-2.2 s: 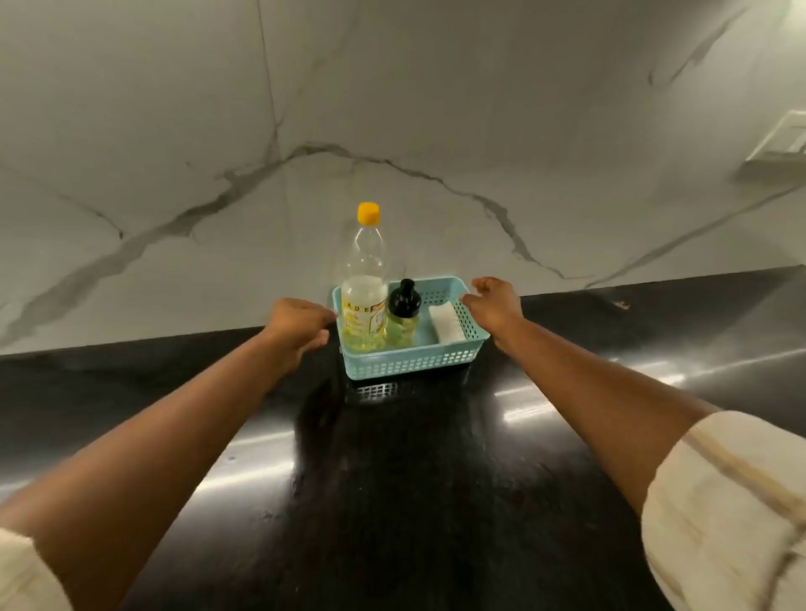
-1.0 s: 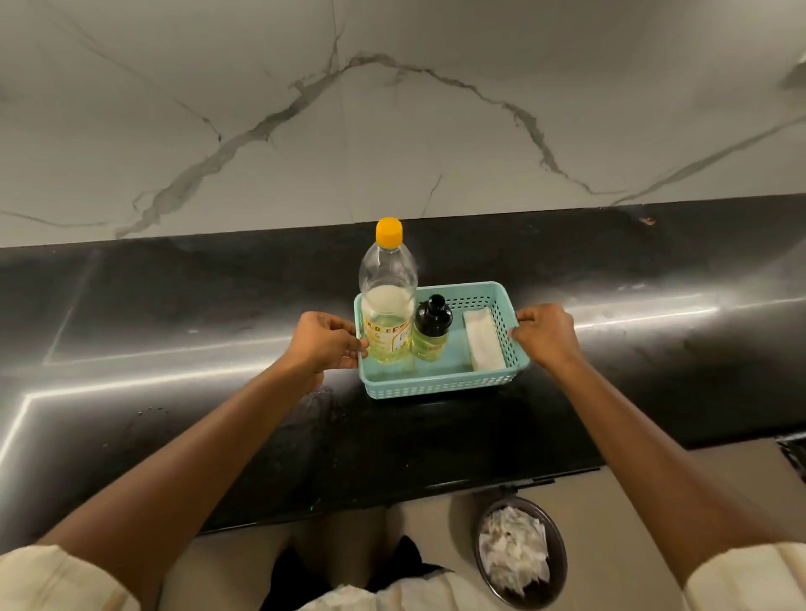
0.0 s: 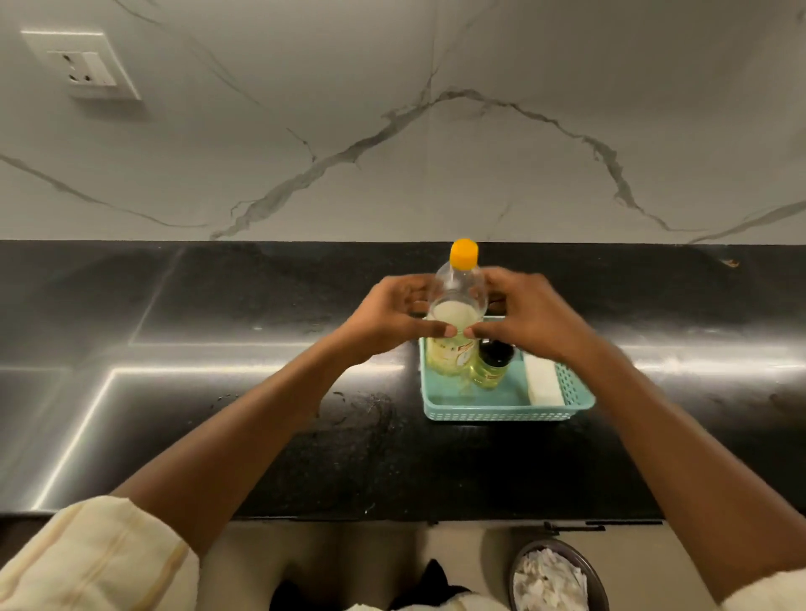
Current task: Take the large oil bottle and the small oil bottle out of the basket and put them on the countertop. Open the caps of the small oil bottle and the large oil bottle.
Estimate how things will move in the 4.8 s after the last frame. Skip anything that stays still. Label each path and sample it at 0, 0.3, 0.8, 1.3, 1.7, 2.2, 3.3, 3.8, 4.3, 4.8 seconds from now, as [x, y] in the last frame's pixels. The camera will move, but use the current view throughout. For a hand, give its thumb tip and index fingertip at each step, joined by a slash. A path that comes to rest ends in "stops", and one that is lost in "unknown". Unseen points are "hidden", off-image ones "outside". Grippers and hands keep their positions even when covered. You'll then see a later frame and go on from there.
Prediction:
large plastic oil bottle: [455, 315] [351, 266] [171, 348] [150, 344] stops
small glass oil bottle: [489, 368] [489, 368] [489, 368] [489, 368] [489, 368] [490, 368] [308, 373] [316, 400] [316, 401] [266, 243]
black spout cap: [497, 350] [497, 350] [497, 350] [497, 350] [497, 350] [497, 346] [300, 349] [308, 378] [309, 377] [245, 182]
yellow bottle cap: [463, 252] [331, 179] [139, 288] [92, 288] stops
left hand: [442, 335]/[441, 294] [311, 292]/[313, 237] [126, 374]/[130, 324] [180, 405]/[154, 372] [463, 375]/[456, 336] [492, 382]/[492, 354] [299, 383]/[305, 342] [304, 411]/[311, 368] [311, 418]/[309, 376] [243, 255]/[249, 228]
right hand: [468, 336]/[461, 284] [342, 291]/[342, 215] [152, 363]/[147, 306] [287, 356]/[293, 308] [526, 367]/[541, 336] [492, 385]/[500, 346] [290, 390]/[305, 351] [297, 415]/[311, 376] [297, 419]/[312, 379] [239, 263]/[260, 213]

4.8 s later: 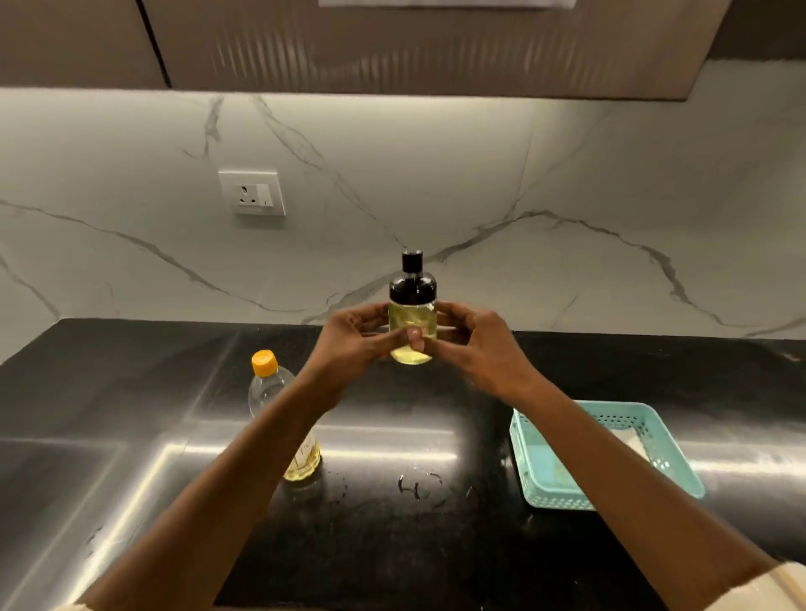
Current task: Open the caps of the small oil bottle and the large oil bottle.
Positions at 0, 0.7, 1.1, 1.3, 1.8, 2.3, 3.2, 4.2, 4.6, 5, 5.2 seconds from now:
large plastic oil bottle: [277, 403] [277, 403] [277, 403] [277, 403] [277, 403] [277, 403] [277, 403] [277, 403] [277, 403] [277, 403] [288, 425]
small glass oil bottle: [413, 328] [422, 271] [418, 399] [416, 443] [412, 477] [414, 480] [411, 483] [414, 473] stops
black spout cap: [413, 281] [424, 218] [419, 366] [417, 415] [414, 454] [414, 458] [412, 469] [463, 461] [473, 493] stops
left hand: [407, 337]/[407, 316] [418, 278]/[414, 252] [420, 411]/[415, 379] [418, 461]/[414, 425] [418, 498]/[410, 450] [422, 502]/[411, 452] [432, 495]/[415, 468] [433, 500]/[417, 463] [391, 503]/[370, 444] [281, 391]/[230, 363] [291, 378]/[275, 367]
right hand: [414, 343]/[422, 304] [425, 283]/[434, 239] [416, 415]/[423, 377] [416, 461]/[423, 423] [408, 493]/[418, 454] [413, 504]/[421, 461] [425, 476]/[400, 462] [475, 483]/[468, 447] [473, 533]/[475, 483] [296, 376]/[311, 355] [226, 362]/[259, 351]

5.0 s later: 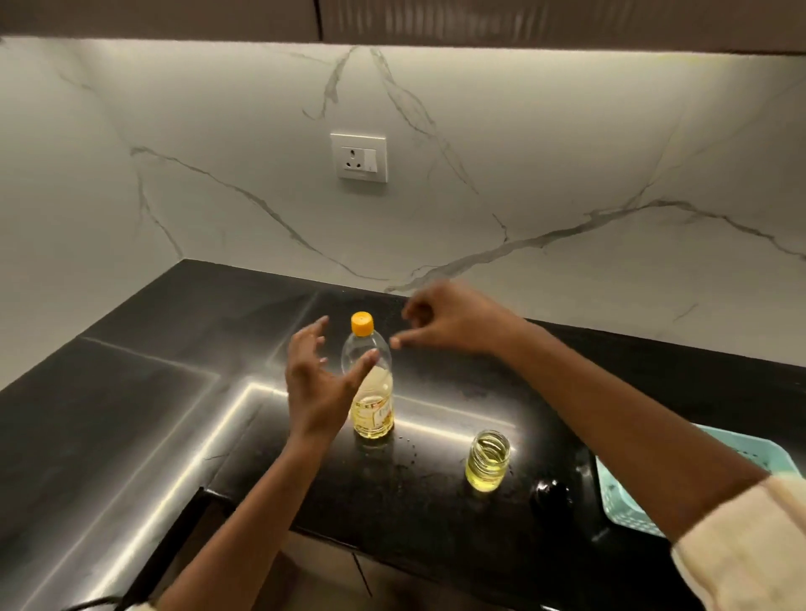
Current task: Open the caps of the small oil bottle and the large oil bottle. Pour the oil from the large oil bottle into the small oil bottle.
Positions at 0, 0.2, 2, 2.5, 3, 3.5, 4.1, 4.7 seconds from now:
large plastic oil bottle: [370, 383] [370, 388] [368, 382] [370, 382] [390, 368] [444, 323] [432, 372] [409, 366]
small glass oil bottle: [487, 461] [487, 461] [487, 461] [487, 461] [485, 456] [520, 409] [531, 394] [523, 395]
yellow bottle cap: [361, 321] [359, 330] [412, 479] stops
left hand: [376, 355]/[331, 320] [386, 344]/[371, 331] [386, 348]/[372, 331] [398, 390]/[359, 335] [414, 376]/[391, 331] [469, 341]/[461, 280] [457, 403]/[466, 323] [410, 423]/[434, 336]
right hand: [396, 343]/[409, 325] [333, 318]/[364, 313] [402, 486]/[405, 464] unknown

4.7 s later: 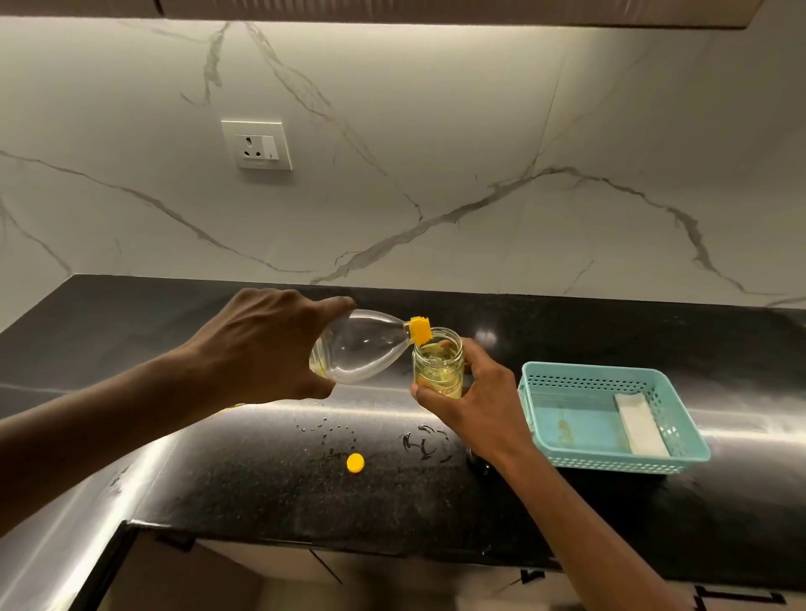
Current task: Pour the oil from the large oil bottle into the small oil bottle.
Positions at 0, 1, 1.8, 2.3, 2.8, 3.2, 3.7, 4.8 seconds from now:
large plastic oil bottle: [321, 355] [293, 322] [286, 316] [281, 311] [279, 305] [278, 297] [276, 286] [274, 266]
small glass oil bottle: [438, 365] [431, 355] [427, 356] [427, 356] [426, 358] [425, 357] [423, 355] [418, 351]
left hand: [326, 412]/[343, 321] [306, 387]/[329, 296] [304, 372]/[331, 291] [307, 357]/[335, 276] [329, 333]/[362, 250] [305, 338]/[338, 258] [320, 318]/[360, 239] [308, 299]/[353, 228]
right hand: [413, 386]/[435, 344] [407, 376]/[427, 336] [406, 378]/[423, 339] [405, 377]/[422, 339] [404, 379]/[421, 343] [402, 379]/[421, 341] [399, 378]/[416, 339] [394, 371]/[413, 334]

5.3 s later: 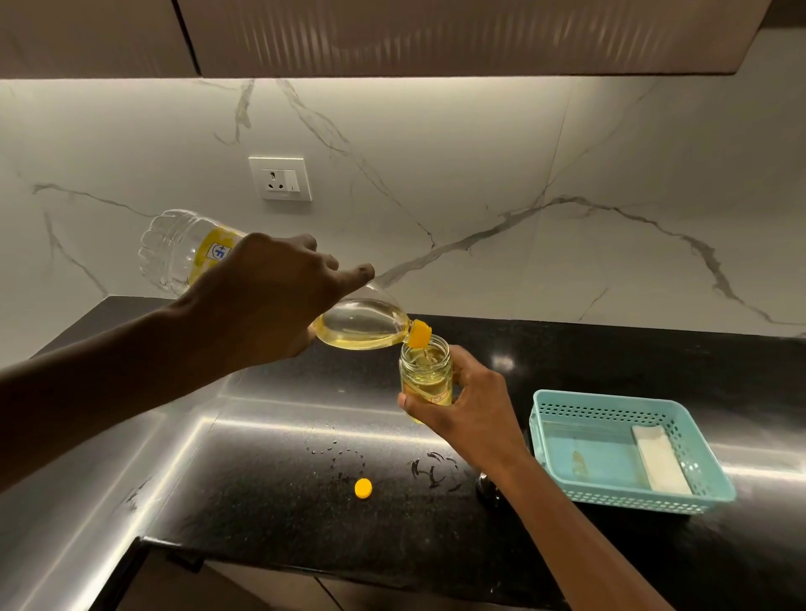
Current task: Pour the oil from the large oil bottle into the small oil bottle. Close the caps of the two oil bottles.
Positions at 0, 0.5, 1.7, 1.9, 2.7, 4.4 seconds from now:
large plastic oil bottle: [287, 290] [287, 285] [294, 292] [294, 298] [291, 321] [331, 399]
small glass oil bottle: [426, 374] [427, 374] [431, 372] [433, 372] [429, 371] [435, 455]
left hand: [320, 321]/[367, 251] [324, 313]/[370, 244] [329, 318]/[371, 247] [332, 322]/[373, 250] [308, 359]/[347, 281] [352, 397]/[321, 361]
right hand: [400, 394]/[420, 357] [402, 395]/[421, 358] [406, 392]/[426, 355] [407, 392]/[427, 356] [405, 392]/[424, 356] [410, 476]/[433, 440]

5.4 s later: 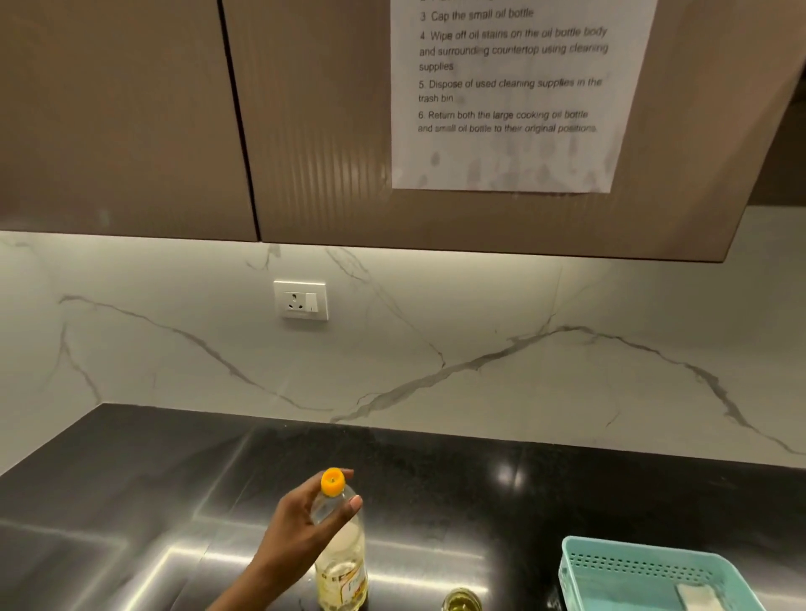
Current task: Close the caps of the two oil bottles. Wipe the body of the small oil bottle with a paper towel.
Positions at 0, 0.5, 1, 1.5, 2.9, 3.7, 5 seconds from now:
small glass oil bottle: [461, 602] [461, 602] [461, 602] [461, 602] outside outside outside
yellow bottle cap: [367, 552] [364, 487] [331, 481] stops

